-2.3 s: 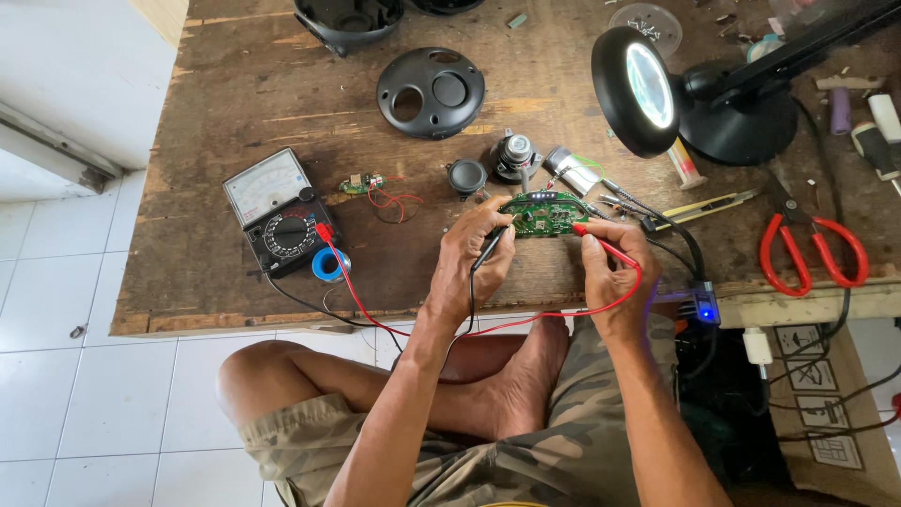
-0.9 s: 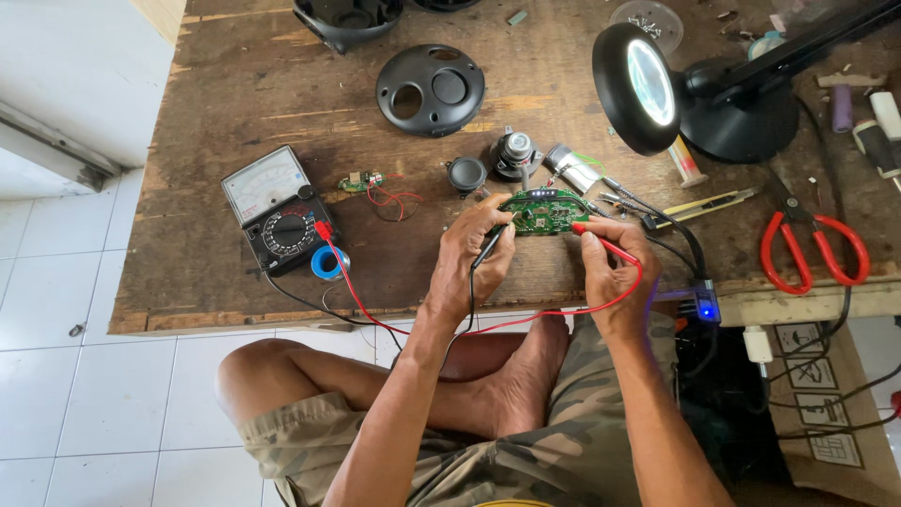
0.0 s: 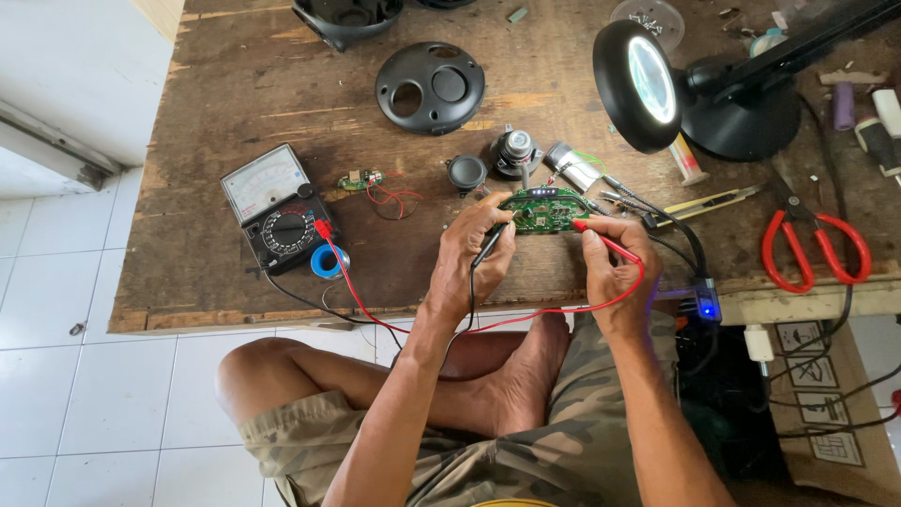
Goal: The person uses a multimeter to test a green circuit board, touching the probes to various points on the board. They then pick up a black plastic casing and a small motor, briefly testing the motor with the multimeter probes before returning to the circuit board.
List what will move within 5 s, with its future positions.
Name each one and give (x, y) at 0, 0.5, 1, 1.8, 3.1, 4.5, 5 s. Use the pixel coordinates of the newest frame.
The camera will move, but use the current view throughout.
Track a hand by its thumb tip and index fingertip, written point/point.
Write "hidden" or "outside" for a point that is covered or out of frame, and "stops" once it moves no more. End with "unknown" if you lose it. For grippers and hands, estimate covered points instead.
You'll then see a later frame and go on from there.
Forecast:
green circuit board: (545, 211) (544, 210) (545, 211) (545, 211) (544, 211) (551, 230) (541, 231)
black multimeter probe: (489, 244) (488, 244) (487, 244) (488, 245) (488, 245) (464, 244) (464, 232)
red multimeter probe: (607, 242) (606, 241) (606, 241) (607, 242) (606, 242) (636, 248) (634, 230)
left hand: (512, 225)/(514, 217) (513, 225)/(515, 216) (513, 225)/(515, 216) (511, 225)/(513, 216) (511, 224)/(514, 215) (496, 218)/(497, 211) (484, 205)/(491, 193)
right hand: (588, 229)/(589, 225) (587, 229)/(589, 225) (588, 229)/(587, 225) (586, 231)/(587, 225) (586, 230)/(586, 225) (646, 230)/(631, 230) (655, 219)/(631, 205)

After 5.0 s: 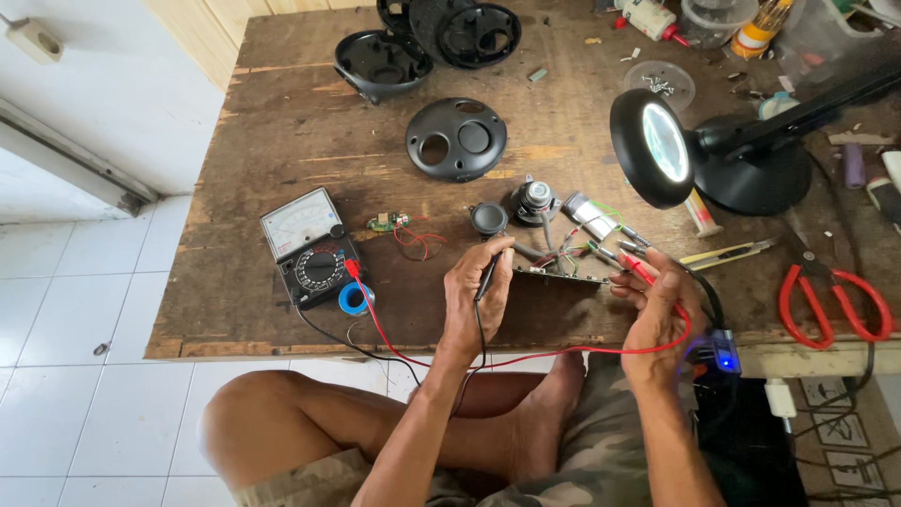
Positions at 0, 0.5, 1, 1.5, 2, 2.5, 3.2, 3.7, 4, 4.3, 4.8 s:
black multimeter probe: (487, 276) (491, 277) (495, 276) (498, 274) (502, 278) (505, 277) (496, 275) (489, 268) (482, 275) (490, 279) (497, 281)
red multimeter probe: (650, 280) (648, 281) (649, 286) (637, 288) (630, 288) (623, 289) (617, 295) stops
left hand: (507, 252)/(513, 241) (512, 255)/(515, 243) (516, 257)/(519, 241) (516, 260)/(522, 239) (514, 269)/(524, 240) (518, 272)/(527, 238) (507, 262)/(514, 235) (513, 252)/(516, 234) (510, 258)/(510, 244) (519, 261)/(516, 250) (528, 266)/(523, 257)
right hand: (670, 271)/(648, 256) (654, 271)/(639, 260) (631, 272)/(631, 259) (604, 274)/(621, 252) (596, 282)/(612, 250) (594, 282)/(606, 245) stops

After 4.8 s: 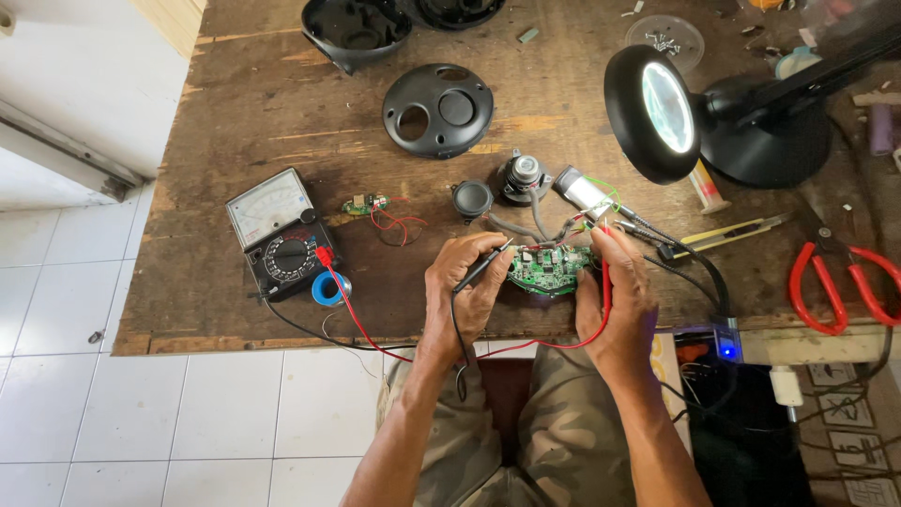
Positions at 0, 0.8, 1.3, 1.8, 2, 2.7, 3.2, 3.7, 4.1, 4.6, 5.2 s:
black multimeter probe: (477, 269) (479, 269) (479, 271) (479, 272) (479, 271) (474, 274) (472, 271) (476, 275) (489, 282) (488, 292) (488, 294)
red multimeter probe: (605, 276) (604, 276) (605, 277) (603, 276) (603, 276) (606, 277) (605, 275) (606, 276) (606, 276) (606, 276) (643, 300)
right hand: (583, 268)/(592, 233) (583, 268)/(591, 234) (583, 269)/(592, 234) (584, 270)/(590, 233) (582, 270)/(590, 233) (585, 270)/(593, 233) (584, 268)/(590, 234) (584, 269)/(591, 235) (586, 270)/(590, 236) (582, 270)/(594, 234) (631, 282)/(637, 255)

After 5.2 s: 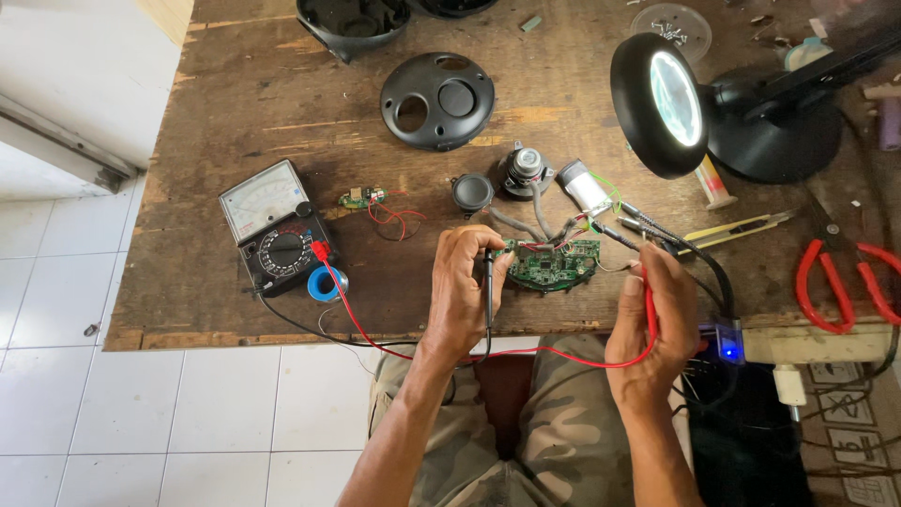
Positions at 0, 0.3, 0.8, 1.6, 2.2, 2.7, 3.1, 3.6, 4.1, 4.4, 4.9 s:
red multimeter probe: (649, 296) (647, 309) (604, 296) (623, 291) (612, 293) stops
right hand: (637, 278)/(643, 249) (628, 285)/(632, 264) (586, 285)/(587, 275) (594, 291)/(600, 264) (578, 296)/(586, 266) stops

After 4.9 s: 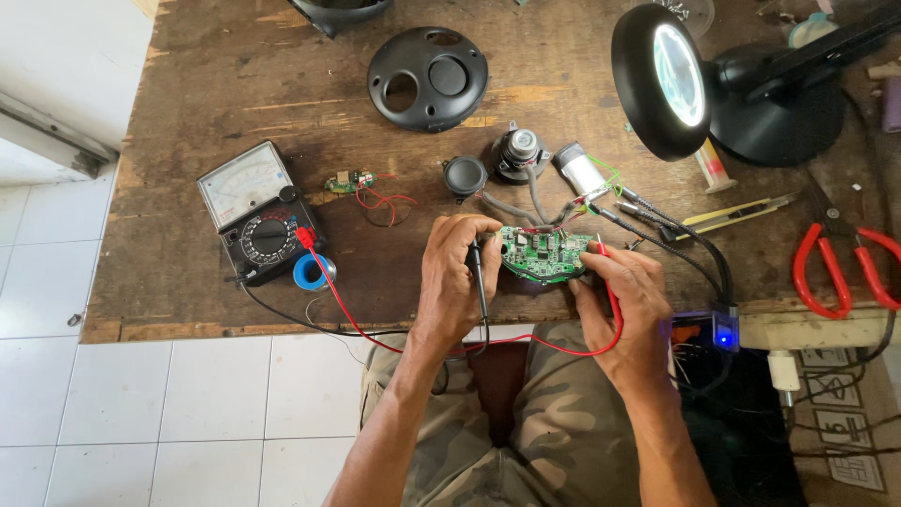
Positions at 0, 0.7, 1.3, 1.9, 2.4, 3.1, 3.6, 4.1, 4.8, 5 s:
right hand: (575, 280)/(583, 257) (597, 272)/(588, 255) stops

